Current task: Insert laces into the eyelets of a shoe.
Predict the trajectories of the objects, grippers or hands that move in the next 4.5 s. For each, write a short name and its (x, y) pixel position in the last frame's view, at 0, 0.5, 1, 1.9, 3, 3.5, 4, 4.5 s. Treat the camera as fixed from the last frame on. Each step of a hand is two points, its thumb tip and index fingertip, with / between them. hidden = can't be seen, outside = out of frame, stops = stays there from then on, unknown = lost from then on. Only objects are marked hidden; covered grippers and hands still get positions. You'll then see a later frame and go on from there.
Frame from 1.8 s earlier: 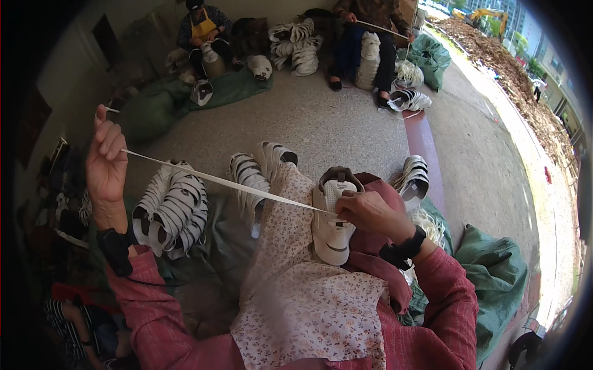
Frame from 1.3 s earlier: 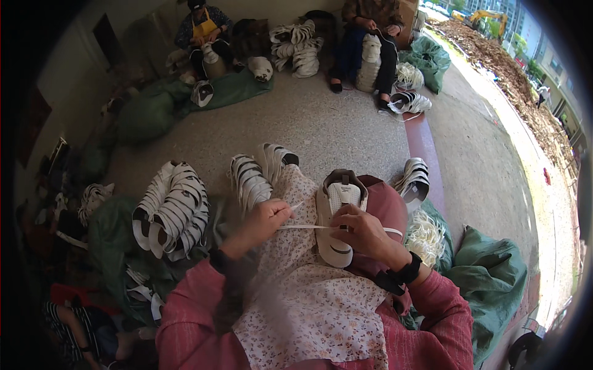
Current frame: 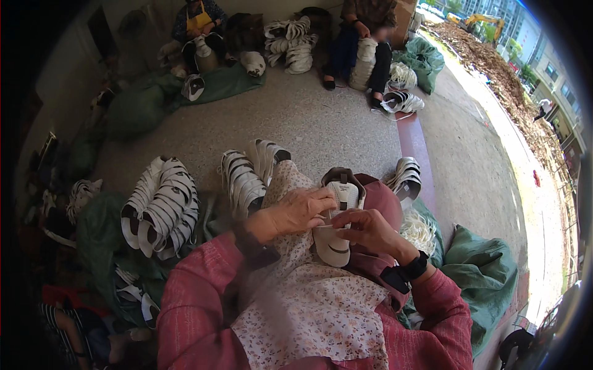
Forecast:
flat white shoelace: (326, 226) (328, 224) (357, 216) (380, 211) (354, 216) (336, 248) (360, 220) (341, 215)
left hand: (323, 218)/(330, 203) (326, 223)/(321, 212) (334, 227)/(329, 221) (364, 242)/(360, 237) (349, 208)/(351, 200) (349, 224)/(340, 213) (240, 154)/(247, 178) (295, 193)/(294, 186)
right hand: (342, 232)/(338, 228) (333, 217)/(332, 214) (409, 175)/(403, 182) (483, 193)/(480, 185) (367, 212)/(367, 215) (351, 287)/(343, 286) (441, 238)/(436, 243) (398, 213)/(397, 211)

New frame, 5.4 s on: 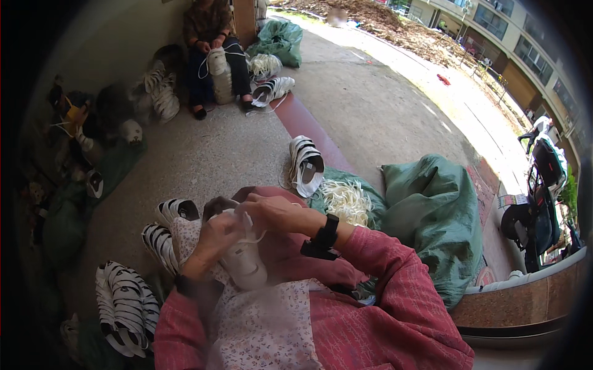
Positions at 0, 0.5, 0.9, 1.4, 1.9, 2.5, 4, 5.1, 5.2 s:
flat white shoelace: (246, 239) (247, 236) (199, 230) (212, 239) (227, 244) (237, 245) (227, 241) stops
left hand: (243, 234)/(242, 229) (236, 233)/(235, 231) (83, 213)/(83, 211) (219, 279)/(223, 277) (253, 277)/(253, 274) (225, 233)/(221, 221) (201, 216)/(199, 213) (235, 215)/(233, 222) (235, 215)/(234, 220)
right hand: (253, 231)/(242, 212) (249, 233)/(244, 224) (240, 232)/(237, 224) (238, 231)/(240, 225) (233, 219)/(237, 218) (249, 239)/(247, 237) (263, 230)/(262, 225) (256, 234)/(257, 233) (257, 234)/(257, 233)

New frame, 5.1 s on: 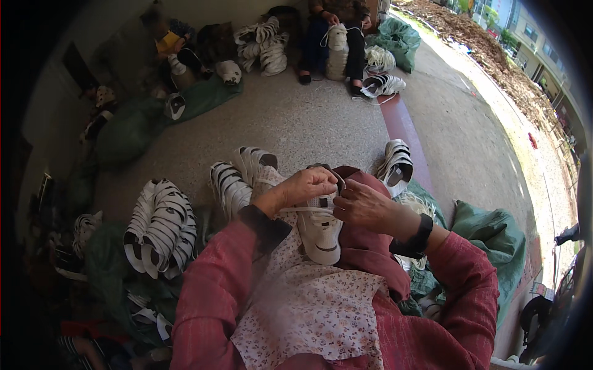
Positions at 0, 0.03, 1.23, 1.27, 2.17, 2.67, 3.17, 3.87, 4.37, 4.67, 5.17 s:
flat white shoelace: (314, 211) (314, 211) (311, 210) (311, 209) (316, 213) (359, 219) (346, 214) (351, 216) (351, 217) (344, 217) (308, 219)
left hand: (336, 188)/(328, 193) (336, 188)/(330, 192) (268, 206)/(281, 208) (259, 206)/(270, 206) (161, 221)/(168, 217) (300, 209)/(299, 207) (288, 202)/(288, 205) (286, 204)/(285, 209) (289, 205)/(285, 211) (287, 207)/(285, 214) (302, 214)/(296, 217)
right hand: (346, 214)/(347, 213) (346, 214)/(347, 213) (327, 205)/(331, 205) (328, 206)/(333, 208) (391, 223)/(391, 219) (314, 217)/(315, 216) (299, 213)/(302, 213) (302, 212)/(306, 209) (305, 211)/(308, 211) (302, 212)/(304, 212) (313, 216)/(315, 217)

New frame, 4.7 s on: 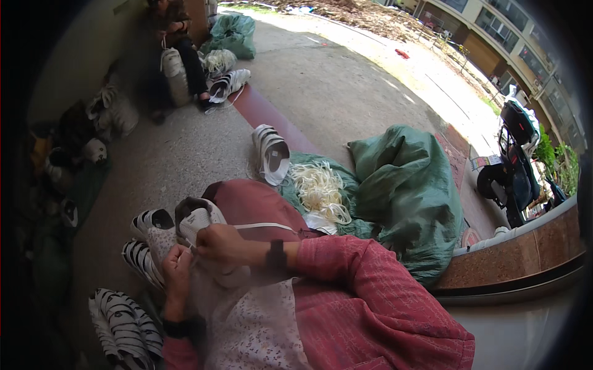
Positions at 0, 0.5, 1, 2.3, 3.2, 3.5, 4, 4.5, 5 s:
white sneaker upper with brown collar: (210, 240) (221, 239) (220, 237) (221, 238) (222, 237) (214, 243) (217, 237) stops
flat white shoelace: (241, 228) (210, 250) (207, 245) (217, 232) (236, 209) (231, 239) (192, 248) (222, 229) (217, 236)
left hand: (188, 249)/(191, 256) (201, 249)/(200, 254) (203, 245)/(198, 243) (210, 244)/(206, 242) (215, 243)/(208, 227) (209, 231)/(207, 229) (84, 297)/(91, 285) (156, 211)/(181, 219) (183, 209)/(198, 213)
right hand: (202, 247)/(205, 244) (212, 245)/(215, 244) (213, 245)/(216, 247) (223, 171)/(227, 177) (365, 76)/(367, 83) (471, 160)/(443, 181) (242, 225)/(244, 224) (379, 136)/(374, 135) (248, 203)/(245, 195)

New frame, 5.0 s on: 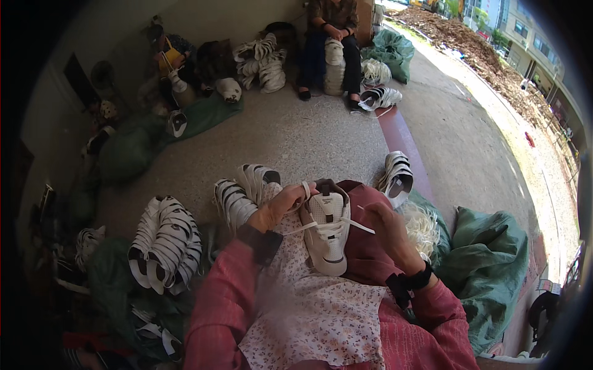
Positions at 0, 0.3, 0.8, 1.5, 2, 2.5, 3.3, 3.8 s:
flat white shoelace: (328, 225) (321, 225) (321, 226) (322, 225) (308, 212) (289, 221) (322, 223) (306, 223)
left hand: (311, 187)/(320, 197) (318, 217)/(323, 208) (319, 219)/(325, 207) (320, 217)/(317, 206) (255, 192)/(252, 190) (184, 213)/(182, 215) (316, 215)/(307, 215) (302, 234)/(291, 230)
right hand: (371, 212)/(371, 205) (345, 220)/(344, 216) (336, 219)/(333, 215) (335, 214)/(336, 209) (345, 207)/(345, 198) (348, 201)/(348, 196) (343, 224)/(341, 217) (515, 298)/(510, 303)

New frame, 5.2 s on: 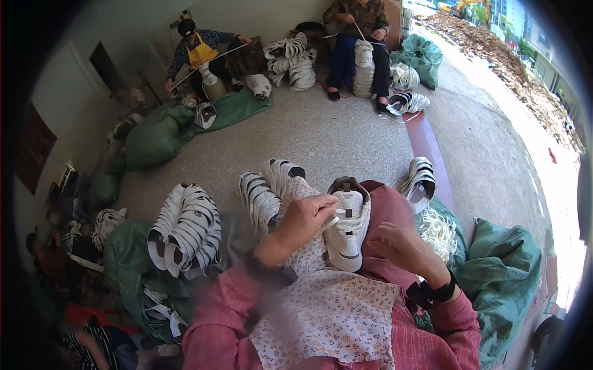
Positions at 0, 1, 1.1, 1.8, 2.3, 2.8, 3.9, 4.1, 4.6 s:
flat white shoelace: (337, 222) (341, 226) (339, 225) (343, 214) (343, 214) (341, 216) (356, 211) (371, 212) (364, 214)
left hand: (333, 209)/(335, 203) (343, 213)/(341, 212) (344, 212)/(344, 212) (341, 212)/(339, 210) (339, 212)/(339, 209) (340, 213)/(338, 207) (344, 213)/(350, 202) (350, 204)/(354, 201) (325, 210)/(316, 206)
right hand: (375, 249)/(375, 244) (365, 234)/(365, 234) (364, 233)/(364, 233) (355, 218)/(357, 213) (352, 213)/(354, 213) (351, 205)/(355, 207) (417, 180)/(406, 186) (468, 183)/(463, 188) (470, 195)/(463, 188)

